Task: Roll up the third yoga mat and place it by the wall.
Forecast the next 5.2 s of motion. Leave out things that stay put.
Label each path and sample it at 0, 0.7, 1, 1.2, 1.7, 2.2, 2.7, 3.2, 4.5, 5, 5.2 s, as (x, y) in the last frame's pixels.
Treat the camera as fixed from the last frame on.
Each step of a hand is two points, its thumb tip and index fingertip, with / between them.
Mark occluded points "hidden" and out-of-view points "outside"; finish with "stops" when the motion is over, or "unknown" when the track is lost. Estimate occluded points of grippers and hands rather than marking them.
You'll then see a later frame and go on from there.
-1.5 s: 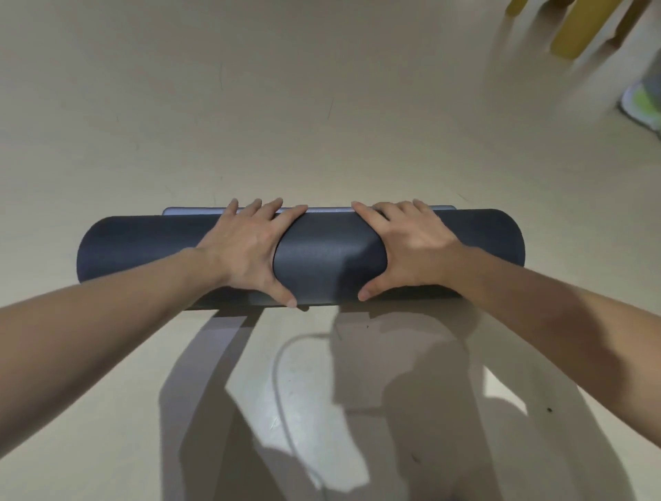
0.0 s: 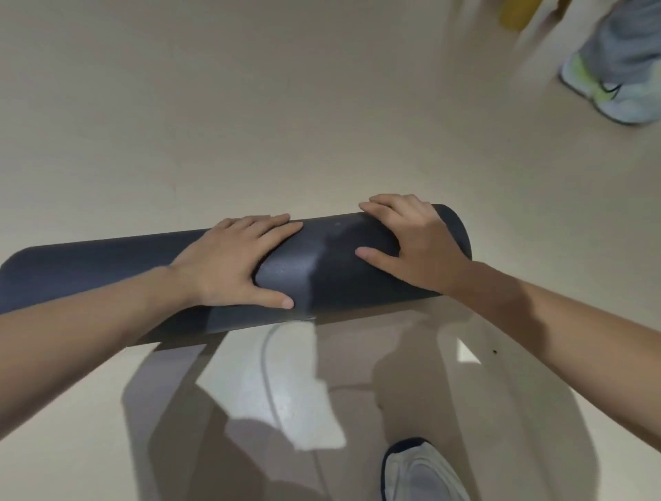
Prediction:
dark gray rolled yoga mat: (238, 277) (239, 248) (250, 239) (250, 232) (220, 196) outside hidden hidden hidden hidden hidden
left hand: (294, 302)/(297, 223) (311, 295)/(321, 202) (313, 269)/(321, 183) (318, 261)/(324, 177) (386, 247)/(353, 178) unknown
right hand: (359, 248)/(365, 207) (402, 255)/(438, 185) (405, 255)/(431, 186) (406, 247)/(433, 182) (416, 233)/(453, 166) (81, 87)/outside unknown

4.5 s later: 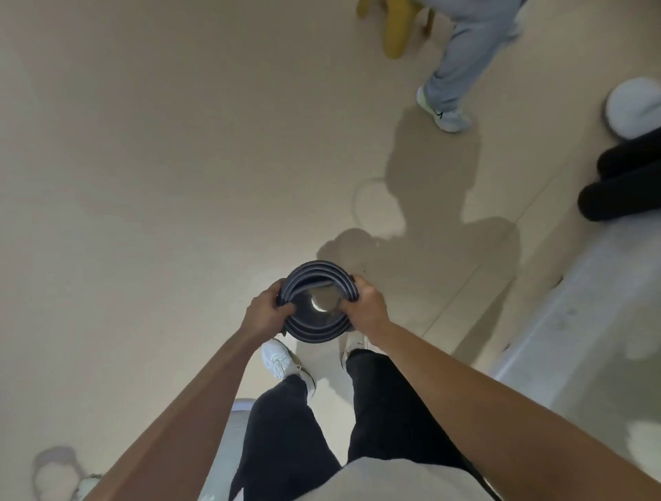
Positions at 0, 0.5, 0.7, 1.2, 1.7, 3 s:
dark gray rolled yoga mat: (318, 302) (526, 284) (586, 254) outside outside outside
left hand: (292, 310)/(297, 286) (493, 274)/(509, 245) (556, 238)/(574, 222) outside outside outside
right hand: (335, 300)/(339, 291) (555, 306)/(572, 276) (616, 282)/(630, 256) outside outside outside

